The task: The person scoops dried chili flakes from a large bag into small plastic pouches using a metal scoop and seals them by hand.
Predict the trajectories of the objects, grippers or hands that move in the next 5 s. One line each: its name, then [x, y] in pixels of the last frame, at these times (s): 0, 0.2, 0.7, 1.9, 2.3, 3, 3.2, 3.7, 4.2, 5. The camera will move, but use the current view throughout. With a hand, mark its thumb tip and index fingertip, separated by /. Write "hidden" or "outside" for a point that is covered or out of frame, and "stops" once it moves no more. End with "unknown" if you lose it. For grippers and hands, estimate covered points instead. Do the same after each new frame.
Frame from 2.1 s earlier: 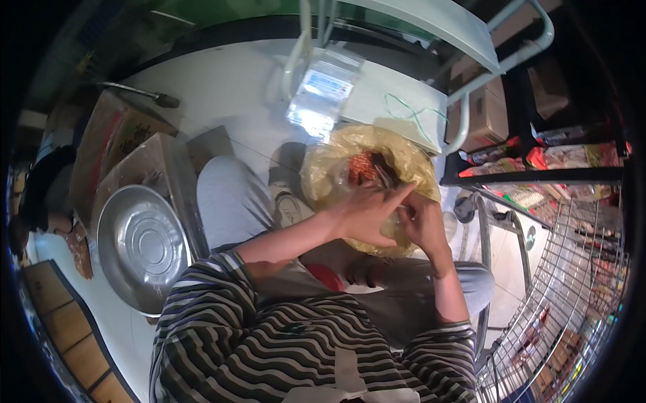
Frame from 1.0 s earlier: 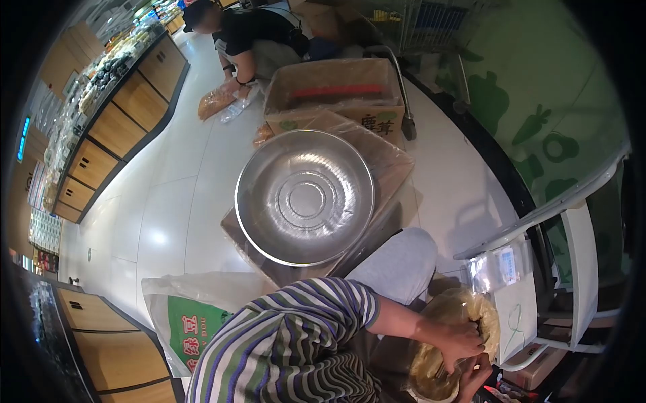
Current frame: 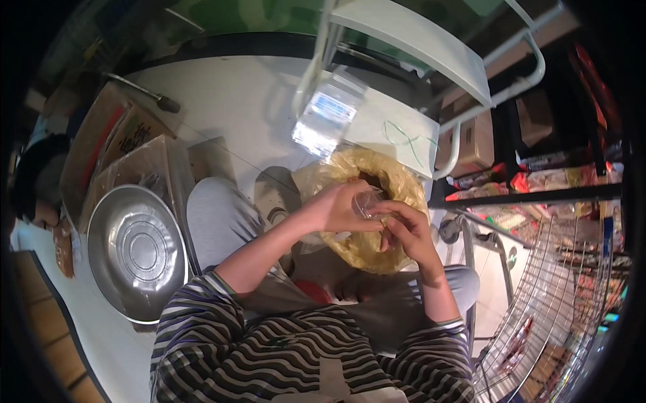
small clear plastic pouch: [367, 206] [377, 213] [391, 231] [363, 219] [357, 226] [366, 222] [365, 225] [383, 216] [387, 208] [394, 187]
left hand: [377, 229]/[373, 196] [388, 238]/[377, 215] [392, 247]/[383, 227] [386, 236]/[384, 194] [381, 236]/[381, 190] [387, 234]/[384, 191] [386, 235]/[384, 195] [385, 243]/[383, 202] [382, 240]/[383, 203] [394, 235]/[392, 175]
right hand: [390, 216]/[380, 207] [389, 224]/[381, 224] [400, 226]/[398, 229] [388, 216]/[385, 211] [381, 217]/[374, 208] [393, 213]/[391, 206] [392, 214]/[389, 210] [396, 221]/[392, 212] [396, 215]/[391, 213] [397, 194]/[384, 190]

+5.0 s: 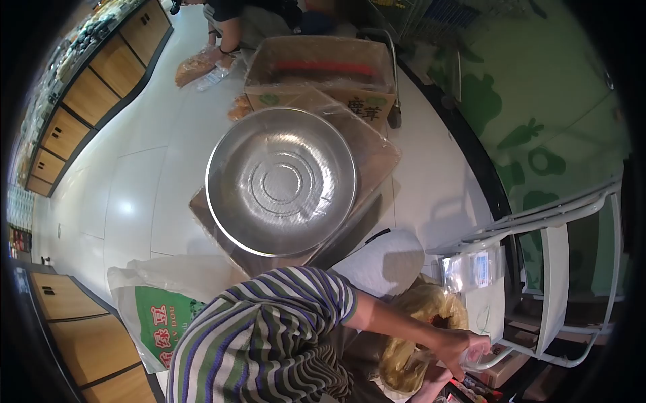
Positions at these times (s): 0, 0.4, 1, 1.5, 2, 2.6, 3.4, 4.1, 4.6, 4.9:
small clear plastic pouch: [470, 355] [468, 352] [470, 351] [477, 344] [480, 338] [478, 343] [469, 349] [470, 350] [458, 360] [442, 364]
left hand: [456, 379]/[485, 352] [461, 377]/[487, 351] [462, 376]/[489, 347] [466, 370]/[494, 335] [470, 364]/[496, 326] [468, 365]/[494, 331] [461, 369]/[486, 340] [462, 371]/[484, 343] [443, 376]/[464, 351] [428, 377]/[456, 357]
right hand: [459, 356]/[456, 347] [445, 352]/[442, 342] [440, 360]/[440, 351] [435, 350]/[432, 350] [430, 354]/[431, 348] [432, 348]/[430, 339] [440, 352]/[438, 344] [440, 353]/[438, 345] [479, 378]/[482, 369] [461, 385]/[458, 373]

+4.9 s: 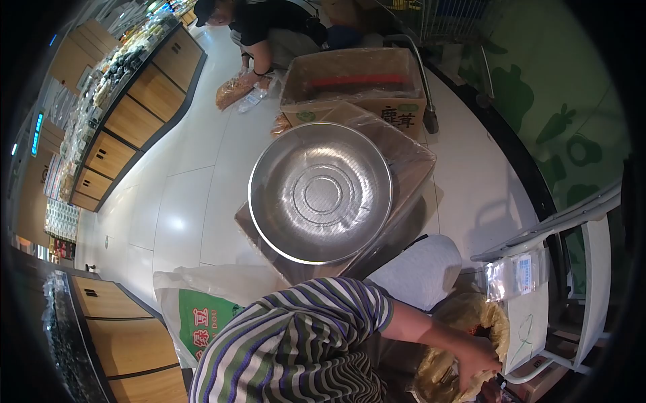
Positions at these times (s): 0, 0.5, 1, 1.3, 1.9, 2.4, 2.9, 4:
small clear plastic pouch: [474, 377] [468, 379] [488, 357] [500, 341] [524, 304] [532, 261] [495, 346] hidden
metal scoop: hidden [481, 340] [481, 340] [481, 340] [481, 340] [464, 361] [460, 346] [463, 350]
left hand: [459, 390]/[491, 369] [452, 386]/[486, 372] [448, 382]/[468, 376] [450, 379]/[466, 375] [517, 326]/[529, 298] [573, 263]/[577, 210] [480, 354]/[510, 349] [474, 358]/[504, 347]
right hand: [487, 400]/[488, 386] [468, 384]/[464, 374] [459, 379]/[454, 370] [455, 380]/[451, 372] [501, 397]/[521, 381] [468, 394]/[470, 387] [454, 363]/[462, 356] [466, 353]/[467, 354]

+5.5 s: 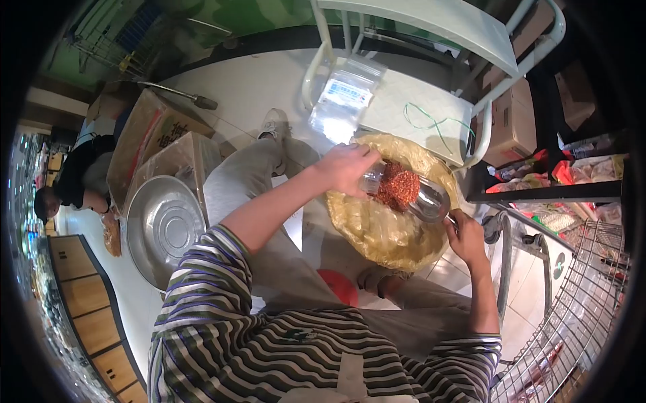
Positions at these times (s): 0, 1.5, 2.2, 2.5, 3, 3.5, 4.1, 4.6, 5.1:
small clear plastic pouch: [369, 177] [371, 187] [393, 188] [392, 186] [389, 169] [366, 158] [348, 149] [357, 151] [376, 150]
metal scoop: [424, 200] [419, 201] [424, 186] [422, 183] [455, 174] [396, 192] [391, 191] [390, 197] [392, 198]
left hand: [363, 195]/[375, 156] [383, 209]/[398, 175] [402, 214]/[406, 163] [400, 209]/[402, 163] [392, 191]/[388, 145] [383, 179]/[367, 131] [359, 176]/[341, 126] [371, 176]/[351, 126] [389, 179]/[371, 129]
right hand: [447, 221]/[452, 217] [450, 219]/[449, 207] [475, 183]/[471, 174] [488, 179]/[481, 172] [528, 169]/[518, 164] [411, 188]/[410, 182] [378, 198]/[378, 183] [376, 203]/[377, 190] [385, 199]/[389, 191]

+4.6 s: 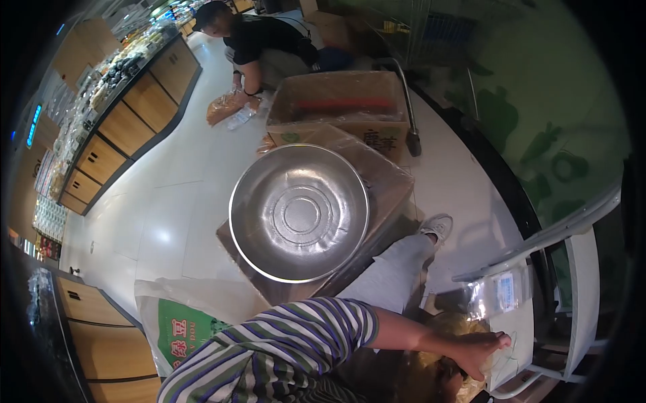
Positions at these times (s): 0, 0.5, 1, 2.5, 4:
small clear plastic pouch: [491, 359] [494, 365] hidden [481, 352] [464, 361]
metal scoop: [449, 373] [446, 372] hidden [454, 393] outside
left hand: [478, 376]/[505, 346] [479, 384]/[506, 353] [481, 385]/[511, 350] [472, 379]/[489, 365] [451, 381]/[481, 374]
right hand: [440, 368]/[448, 360] [444, 369]/[449, 365] [447, 385]/[453, 378] outside outside

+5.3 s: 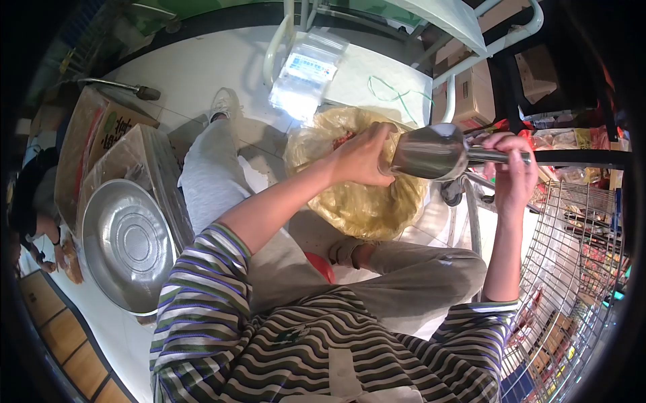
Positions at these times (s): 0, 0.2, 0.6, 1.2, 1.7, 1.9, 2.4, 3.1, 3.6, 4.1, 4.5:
small clear plastic pouch: [382, 153] [382, 149] [356, 114] [342, 111] [349, 120] [351, 121] [355, 126] [356, 134] [356, 137] [349, 149] [356, 153]
metal scoop: [436, 153] [456, 150] [371, 165] [360, 164] [353, 165] [366, 167] [384, 178] [381, 177] [383, 181] [399, 170] [412, 170]
left hand: [390, 178]/[392, 131] [386, 171]/[387, 124] [375, 140]/[355, 85] [359, 138]/[335, 82] [362, 141]/[347, 87] [361, 148]/[354, 92] [362, 152]/[357, 99] [356, 155]/[361, 107] [352, 155]/[360, 108] [344, 167]/[359, 124] [355, 169]/[367, 131]
right hand: [514, 149]/[499, 146] [537, 160]/[523, 155] [398, 170]/[394, 164] [370, 175]/[378, 175] [362, 175]/[367, 172] [379, 184]/[383, 180] [397, 204]/[398, 201] [397, 202]/[397, 194] [406, 203]/[406, 195] [418, 196]/[420, 190] [444, 195]/[443, 190]

